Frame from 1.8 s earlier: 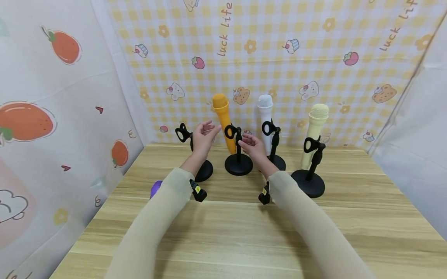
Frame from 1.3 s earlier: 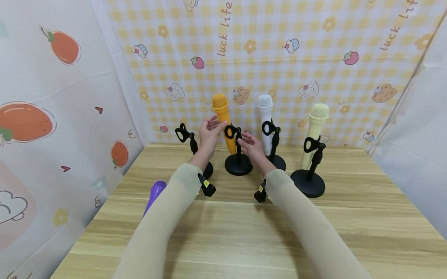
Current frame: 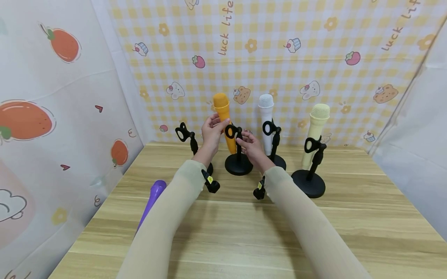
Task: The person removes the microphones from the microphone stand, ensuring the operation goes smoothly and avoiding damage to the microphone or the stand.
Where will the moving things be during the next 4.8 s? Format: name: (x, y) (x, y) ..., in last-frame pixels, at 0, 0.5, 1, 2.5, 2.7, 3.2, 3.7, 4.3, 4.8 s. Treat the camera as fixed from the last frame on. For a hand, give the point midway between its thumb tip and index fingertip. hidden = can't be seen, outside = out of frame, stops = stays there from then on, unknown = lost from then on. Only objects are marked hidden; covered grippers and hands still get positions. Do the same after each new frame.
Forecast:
orange microphone: (226, 122) (226, 123) (228, 123) (231, 126) (232, 127) (234, 132) (238, 137) (239, 142) (239, 146)
black microphone stand: (239, 152) (239, 152) (240, 154) (244, 160) (244, 162) (248, 167) (250, 172) (251, 178) (252, 181)
left hand: (222, 115) (222, 115) (224, 116) (227, 118) (228, 119) (231, 124) (234, 128) (235, 134) (235, 138)
right hand: (236, 135) (237, 136) (238, 137) (241, 143) (242, 145) (245, 152) (247, 156) (248, 162) (248, 167)

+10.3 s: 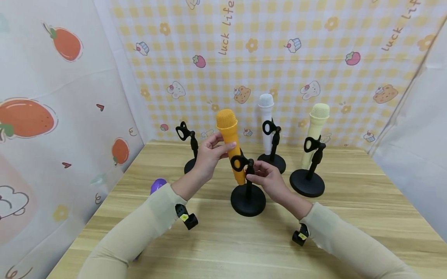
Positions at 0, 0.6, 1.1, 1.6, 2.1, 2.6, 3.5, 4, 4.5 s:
orange microphone: (233, 146) (231, 144) (228, 141) (225, 139) (223, 139) (223, 138) (221, 139) (218, 139) (216, 140)
left hand: (231, 138) (228, 136) (224, 132) (220, 131) (217, 131) (215, 132) (213, 132) (211, 131) (208, 133)

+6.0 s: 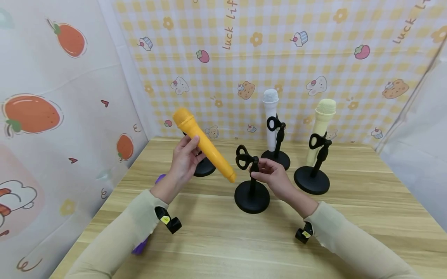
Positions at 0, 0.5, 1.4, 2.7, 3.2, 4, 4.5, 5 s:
orange microphone: (206, 146) (204, 153) (204, 167) (195, 183) (194, 189) (190, 201) (188, 207) (186, 210)
black microphone stand: (253, 181) (253, 181) (253, 180) (251, 158) (247, 150) (243, 144) (242, 143) (240, 141)
left hand: (194, 135) (196, 141) (199, 153) (191, 163) (190, 168) (189, 180) (188, 186) (187, 190)
right hand: (249, 170) (250, 170) (251, 167) (250, 143) (245, 135) (240, 129) (238, 127) (236, 126)

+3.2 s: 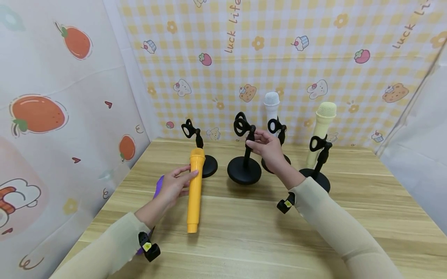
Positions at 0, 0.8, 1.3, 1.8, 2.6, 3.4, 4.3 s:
orange microphone: (196, 190) (191, 202) (189, 207) (187, 210) (185, 215) stops
black microphone stand: (248, 151) (244, 146) (243, 144) (242, 143) (240, 142) (240, 144) (240, 146)
left hand: (192, 169) (190, 181) (190, 186) (188, 190) (186, 196) stops
right hand: (246, 136) (242, 130) (240, 129) (238, 128) (236, 127) (236, 130) (235, 133)

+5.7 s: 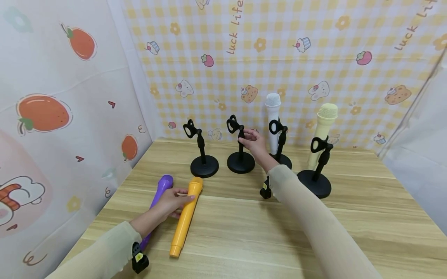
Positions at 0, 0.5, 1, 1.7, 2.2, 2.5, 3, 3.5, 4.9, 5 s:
left hand: (188, 196) (184, 192) (184, 183) (198, 169) (214, 159) (226, 154) (242, 143) (257, 131) (269, 110) (271, 111)
right hand: (238, 134) (242, 135) (249, 139) (258, 143) (273, 139) (279, 141) (281, 143) (283, 140) (280, 132) (281, 132)

